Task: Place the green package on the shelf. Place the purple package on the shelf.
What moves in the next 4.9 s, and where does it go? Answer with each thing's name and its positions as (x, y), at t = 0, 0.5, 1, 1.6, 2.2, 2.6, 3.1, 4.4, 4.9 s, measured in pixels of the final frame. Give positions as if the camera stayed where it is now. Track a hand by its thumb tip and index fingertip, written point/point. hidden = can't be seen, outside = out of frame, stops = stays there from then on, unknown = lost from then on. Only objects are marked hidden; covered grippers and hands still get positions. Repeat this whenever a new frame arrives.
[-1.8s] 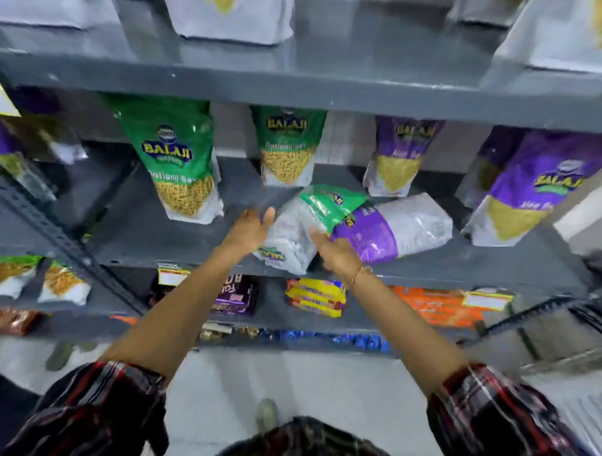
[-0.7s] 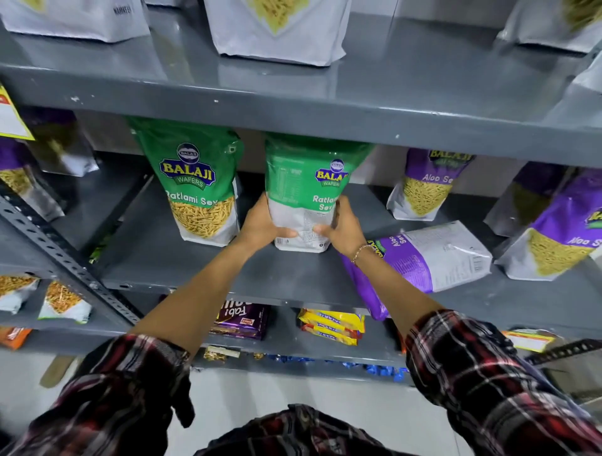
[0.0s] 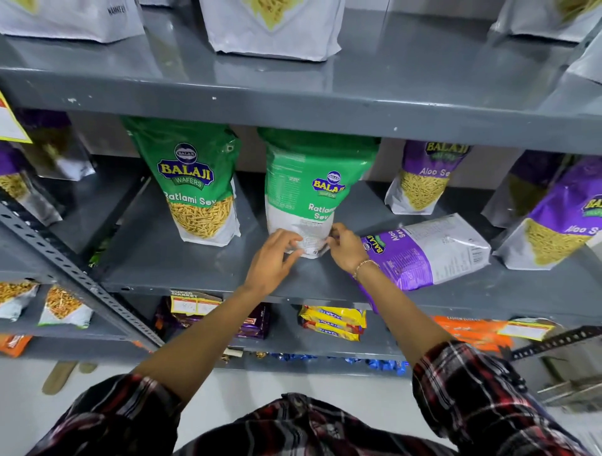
green Balaji Ratlami Sev package: (307, 190) (298, 200) (300, 193) stops
purple Balaji Aloo Sev package: (423, 256) (423, 256) (423, 256) (423, 256) (420, 265) (436, 253) (454, 204) (450, 212) (447, 208)
left hand: (302, 251)/(299, 241) (288, 253)/(276, 229) (269, 234)/(273, 212) (303, 249)/(307, 245) (433, 280)/(436, 287) (436, 272)/(435, 266) (431, 218)/(430, 199) (424, 244)/(408, 234) (414, 252)/(412, 221)
right hand: (329, 239)/(328, 233) (324, 246)/(314, 241) (318, 240)/(327, 214) (384, 228)/(384, 215) (437, 229)/(442, 232) (467, 253)/(455, 241) (451, 241)/(465, 224) (461, 274)/(448, 264) (445, 258)/(449, 233)

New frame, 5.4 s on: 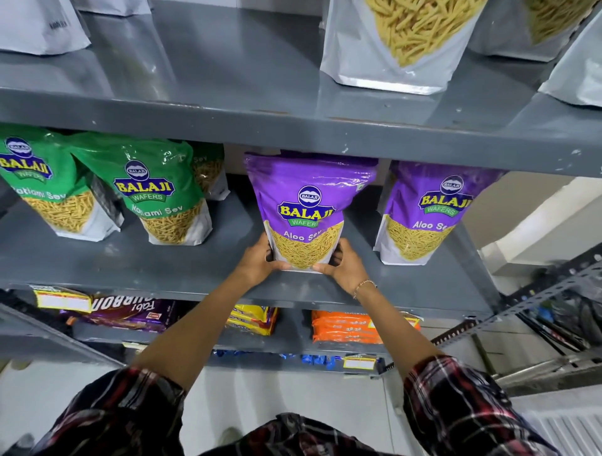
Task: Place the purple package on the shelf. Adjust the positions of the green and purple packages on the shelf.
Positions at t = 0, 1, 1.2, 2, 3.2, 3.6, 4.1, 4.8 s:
purple Balaji Aloo Sev package: (306, 212) (306, 236) (307, 237) (303, 240) stops
purple Balaji Aloo Sev package: (433, 211) (433, 211) (433, 211) (424, 209) (440, 242) (448, 259) stops
left hand: (291, 267)/(280, 234) (289, 293)/(279, 260) (291, 295)/(271, 255) (394, 253)/(378, 239) (399, 294)/(381, 271) (304, 304)/(302, 313) (122, 225)/(117, 226) (149, 246)/(150, 225)
right hand: (311, 266)/(326, 246) (318, 295)/(328, 270) (324, 299)/(335, 267) (423, 264)/(429, 238) (441, 310)/(456, 277) (310, 328)/(309, 326) (198, 248)/(211, 237) (180, 251)/(202, 227)

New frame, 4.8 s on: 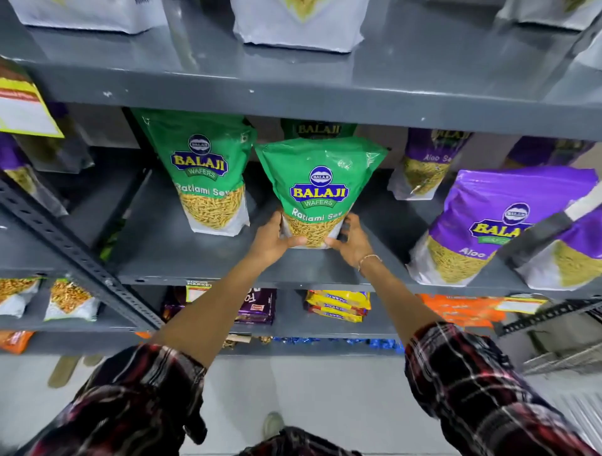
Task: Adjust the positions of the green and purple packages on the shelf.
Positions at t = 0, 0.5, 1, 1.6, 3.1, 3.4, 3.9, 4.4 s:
green Balaji Ratlami Sev package: (318, 192) (326, 226) (329, 229) (321, 233) stops
green Balaji Ratlami Sev package: (202, 171) (202, 171) (202, 171) (202, 171) (197, 207) (188, 210) (191, 207) (197, 206)
left hand: (311, 239)/(289, 218) (312, 274)/(295, 248) (307, 280)/(285, 246) (200, 229)/(176, 195) (188, 275)/(166, 244) (198, 278)/(178, 238) (197, 276)/(180, 247) (195, 275)/(162, 238)
right hand: (325, 243)/(339, 219) (335, 275)/(349, 247) (342, 272)/(356, 254) (223, 229)/(250, 204) (204, 266)/(243, 227) (209, 179)/(214, 132) (140, 173)/(154, 133) (144, 170)/(154, 137)

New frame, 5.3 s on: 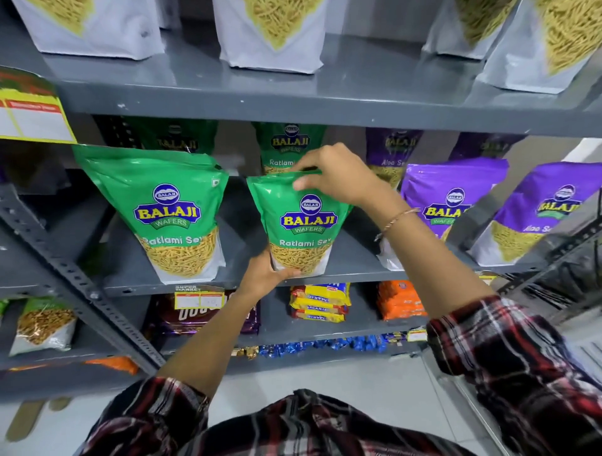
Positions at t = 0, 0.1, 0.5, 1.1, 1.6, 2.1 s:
purple Balaji Aloo Sev package: (444, 207) (444, 207) (444, 207) (421, 213) (417, 209) (414, 210)
left hand: (301, 271)/(285, 249) (301, 271)/(285, 249) (302, 272)/(272, 243) (434, 267)/(394, 232) (424, 264)/(393, 235) (422, 265)/(394, 238)
right hand: (294, 187)/(290, 168) (319, 197)/(311, 167) (347, 179)/(347, 159) (489, 178)/(477, 159) (480, 166)/(481, 145) (478, 184)/(482, 173)

